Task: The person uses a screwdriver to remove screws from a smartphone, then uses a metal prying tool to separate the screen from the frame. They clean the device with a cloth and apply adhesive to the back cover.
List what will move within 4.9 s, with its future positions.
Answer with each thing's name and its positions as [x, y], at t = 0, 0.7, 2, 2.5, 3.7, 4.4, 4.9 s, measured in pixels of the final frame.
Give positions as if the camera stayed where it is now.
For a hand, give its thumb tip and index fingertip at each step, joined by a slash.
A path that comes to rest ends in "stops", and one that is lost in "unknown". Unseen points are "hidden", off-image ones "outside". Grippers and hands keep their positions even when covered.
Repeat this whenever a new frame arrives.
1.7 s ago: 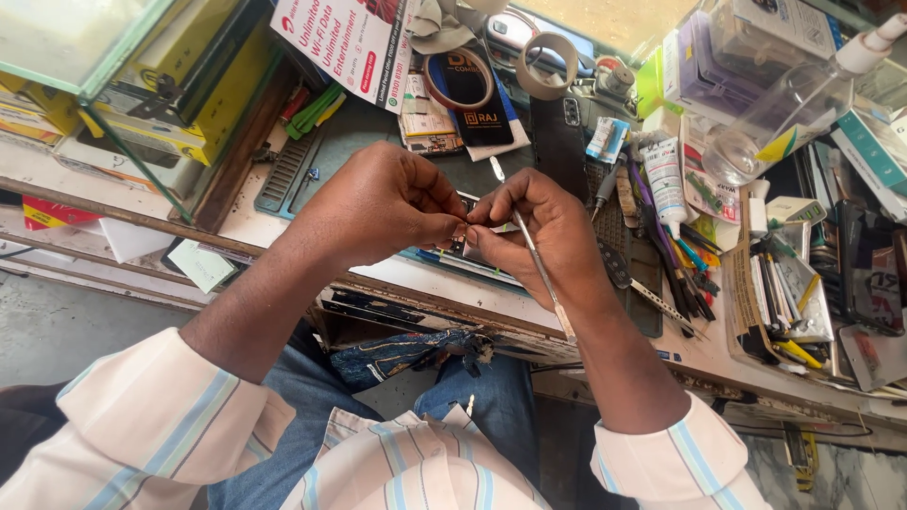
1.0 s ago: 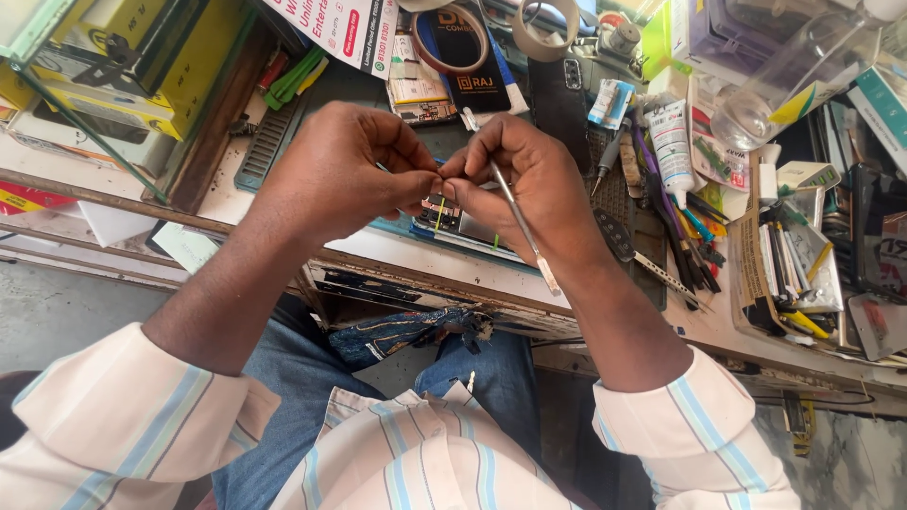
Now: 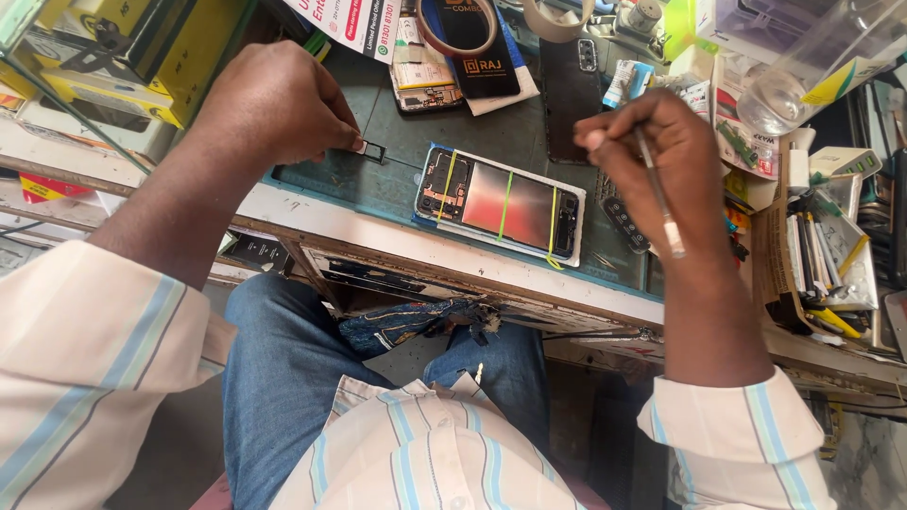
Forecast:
metal prying tool: [653, 176] [571, 142] [683, 361] [606, 392] [603, 390] [615, 356] [632, 358]
phone back cover: [570, 96] [576, 91] [530, 266] [535, 291] [551, 323] [563, 374] [549, 390]
left hand: [359, 143]/[343, 122] [353, 144]/[338, 122] [519, 274]/[530, 280] [532, 313]/[535, 314] [546, 347]/[544, 352] [542, 393]/[519, 393] [528, 411]/[493, 405]
right hand: [594, 139]/[609, 132] [539, 139]/[605, 118] [625, 302]/[639, 299] [585, 338]/[597, 329] [576, 341]/[598, 338] [566, 313]/[581, 291] [589, 325]/[613, 313]

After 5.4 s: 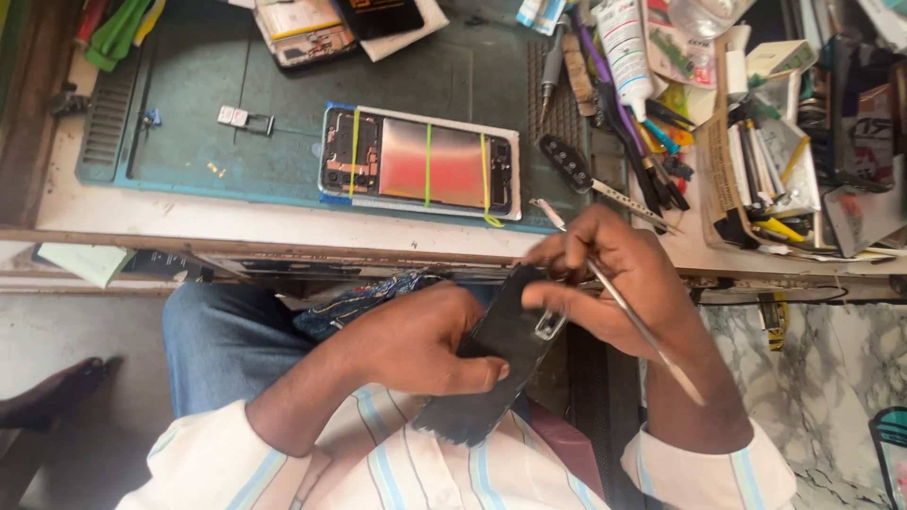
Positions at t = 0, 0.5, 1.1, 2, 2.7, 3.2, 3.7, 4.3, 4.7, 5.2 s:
metal prying tool: [621, 302] [689, 323] [683, 331] [525, 351] [610, 335] [589, 312] [621, 299] [656, 306] [605, 334] [606, 328]
phone back cover: [496, 357] [508, 290] [509, 272] [504, 366] [498, 370] [493, 337] [498, 362] [505, 315] [479, 330] [477, 293]
left hand: [490, 374]/[465, 368] [418, 277]/[433, 289] [396, 264]/[422, 255] [459, 328]/[473, 306] [461, 301]/[477, 257] [483, 319]/[471, 265] [480, 327]/[453, 345] [458, 313]/[462, 311] [444, 301]/[445, 307] [442, 301]/[454, 296]
right hand: [541, 287]/[577, 265] [614, 270]/[648, 268] [609, 265]/[648, 267] [481, 293]/[492, 281] [541, 298]/[553, 282] [523, 253]/[533, 257] [591, 231]/[593, 229] [570, 273]/[612, 265] [526, 308]/[564, 291] [534, 276]/[563, 273]

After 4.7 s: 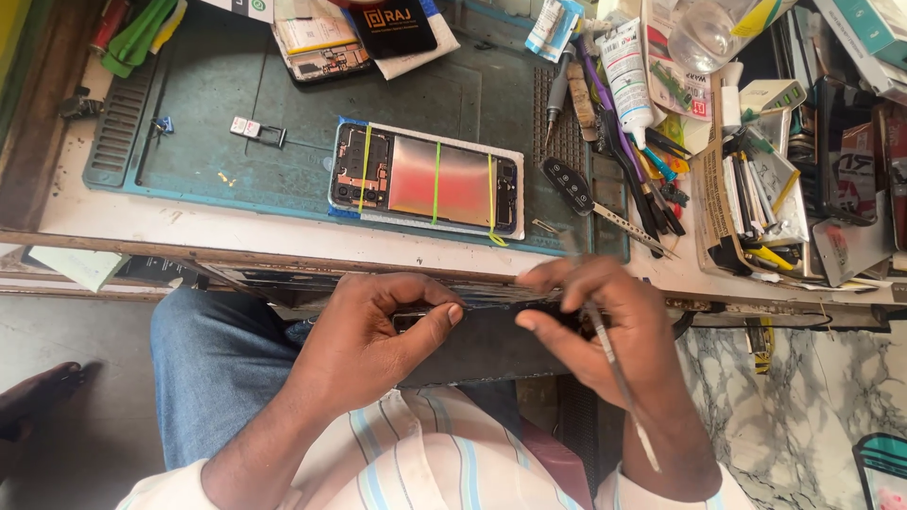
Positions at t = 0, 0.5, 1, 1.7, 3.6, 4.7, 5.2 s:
metal prying tool: [611, 354] [611, 348] [607, 340] [592, 328] hidden [531, 146] [531, 146]
phone back cover: [485, 344] [484, 307] [494, 341] [491, 357] [388, 398] [384, 344] [395, 367]
left hand: [452, 314]/[451, 319] [449, 313]/[460, 308] [459, 331]/[467, 320] [464, 343]/[467, 338] [364, 384]/[424, 295] [435, 354]/[440, 325] [437, 360]/[437, 318]
right hand: [532, 323]/[572, 310] [542, 292]/[571, 291] [526, 292]/[558, 286] [515, 290]/[545, 275] outside [482, 345]/[472, 338] [474, 349]/[460, 335]

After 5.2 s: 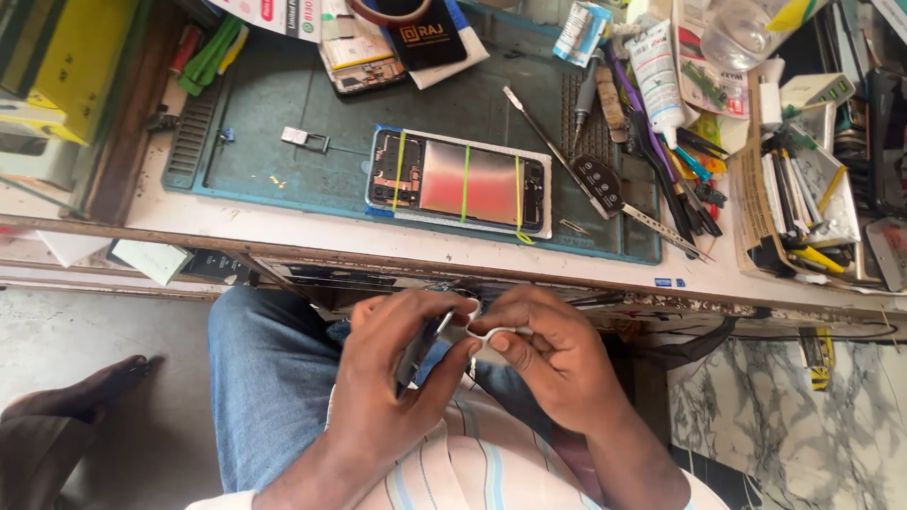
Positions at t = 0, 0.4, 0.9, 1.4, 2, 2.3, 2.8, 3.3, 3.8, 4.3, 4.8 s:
phone back cover: [421, 353] [432, 350] [404, 334] [381, 320] [432, 312] stops
white cleaning cloth: [492, 341] [499, 350] [488, 335] [516, 240] [443, 169] [437, 169] [439, 174] [429, 176] [427, 172] [415, 175] [412, 178]
left hand: [461, 347]/[461, 305] [467, 348]/[473, 309] [448, 334]/[452, 297] [432, 321]/[422, 262] [466, 331]/[405, 224] [465, 329]/[407, 225] [466, 328]/[409, 225] [467, 329]/[413, 228] stops
right hand: [497, 340]/[484, 328] [487, 347]/[482, 309] [462, 344]/[466, 311] [479, 253]/[477, 233] [436, 193]/[420, 166] [430, 193]/[414, 166] [440, 199]/[420, 166] [426, 200]/[403, 170] [421, 196]/[401, 164] [412, 193]/[392, 164] [410, 194]/[389, 164]

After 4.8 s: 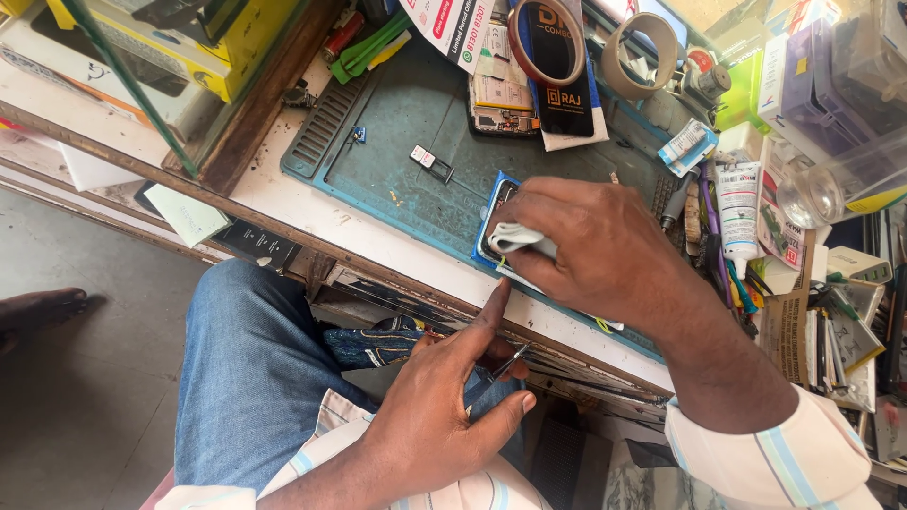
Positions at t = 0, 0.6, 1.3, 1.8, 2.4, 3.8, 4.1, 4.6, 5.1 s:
phone back cover: [493, 378] [492, 377] [455, 366] [452, 386] [444, 378] [437, 377] [451, 391] [449, 379] [458, 403]
white cleaning cloth: [520, 239] [530, 243] [576, 388] [527, 398] [523, 395] [515, 395] [515, 406] [512, 425] [554, 410]
left hand: [519, 403]/[496, 283] [515, 401]/[492, 281] [501, 384]/[508, 340] [502, 403]/[510, 363] [490, 389]/[499, 357] [491, 394]/[499, 357] [497, 407]/[510, 372] [501, 419]/[506, 357] [462, 366]/[497, 329]
right hand: [511, 253]/[503, 218] [519, 256]/[511, 225] [573, 371]/[572, 344] [523, 404]/[528, 377] [505, 401]/[506, 376] [546, 408]/[545, 383] [514, 420]/[527, 399] [509, 443]/[515, 396] [528, 403]/[540, 381]

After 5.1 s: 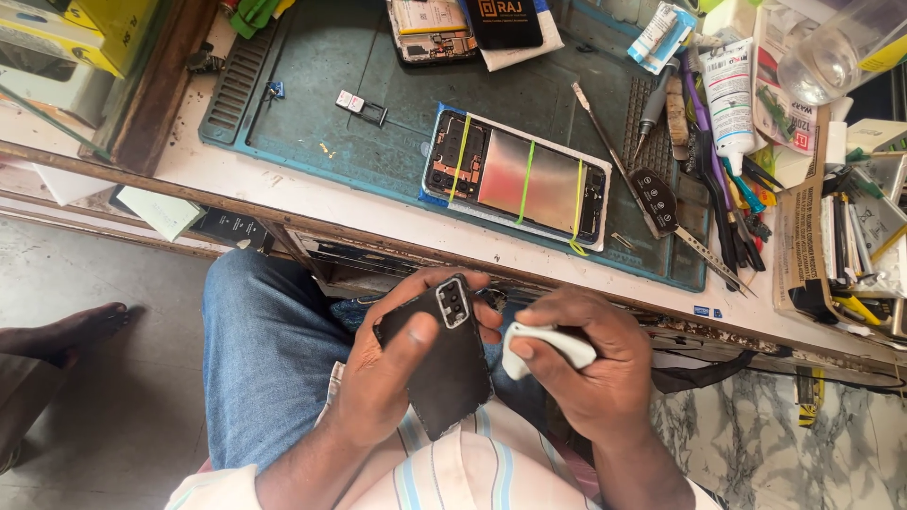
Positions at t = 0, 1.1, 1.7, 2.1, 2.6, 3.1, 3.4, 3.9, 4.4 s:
phone back cover: [438, 357] [446, 340] [468, 376] [466, 366] [432, 331] [442, 346] [457, 358] [462, 355] [463, 353]
white cleaning cloth: [546, 347] [527, 334] [559, 343] [553, 328] [514, 326] [513, 333] [533, 324] [530, 342] [536, 315]
left hand: [428, 317]/[474, 275] [438, 381]/[469, 296] [519, 455]/[482, 325] [518, 447]/[480, 318] [402, 357]/[443, 288] [449, 406]/[453, 308] [495, 441]/[457, 312] [501, 438]/[456, 321] [500, 429]/[457, 318]
right hand: [517, 345]/[528, 320] [493, 320]/[509, 294] [517, 333]/[527, 317] [519, 329]/[524, 309] [481, 323]/[488, 298] [476, 326]/[489, 303] [490, 326]/[496, 301] [495, 322]/[506, 305] [496, 312]/[498, 292]

